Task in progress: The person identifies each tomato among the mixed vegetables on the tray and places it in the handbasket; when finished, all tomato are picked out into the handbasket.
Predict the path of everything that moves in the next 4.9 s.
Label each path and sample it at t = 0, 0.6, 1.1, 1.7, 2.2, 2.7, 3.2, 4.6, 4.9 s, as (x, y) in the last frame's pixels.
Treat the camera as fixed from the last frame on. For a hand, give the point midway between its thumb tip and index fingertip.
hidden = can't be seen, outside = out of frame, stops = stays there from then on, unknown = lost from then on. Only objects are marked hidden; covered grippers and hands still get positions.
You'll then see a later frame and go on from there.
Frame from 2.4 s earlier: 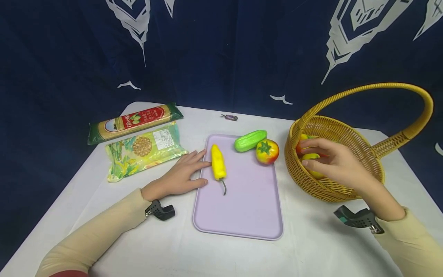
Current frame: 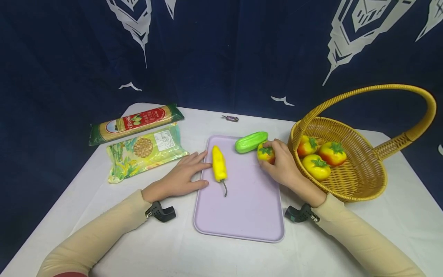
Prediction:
yellow-red tomato: (267, 154) (266, 154) (267, 154) (268, 152) (271, 151) (284, 154) (313, 155) (350, 166) (347, 166)

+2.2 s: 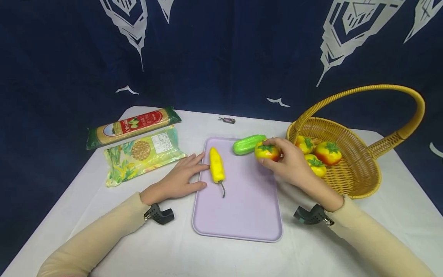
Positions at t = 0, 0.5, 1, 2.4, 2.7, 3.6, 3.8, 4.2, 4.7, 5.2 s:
yellow-red tomato: (267, 152) (280, 154) (308, 155) (344, 164) (342, 165) (338, 163) (337, 163) (336, 164) (333, 164) (331, 163)
yellow-red tomato: (328, 153) (328, 153) (328, 153) (328, 153) (328, 153) (324, 146) (323, 146) stops
right hand: (267, 152) (280, 155) (311, 155) (349, 163) (346, 162) (341, 161) (340, 161) (337, 162) (335, 166) (335, 165)

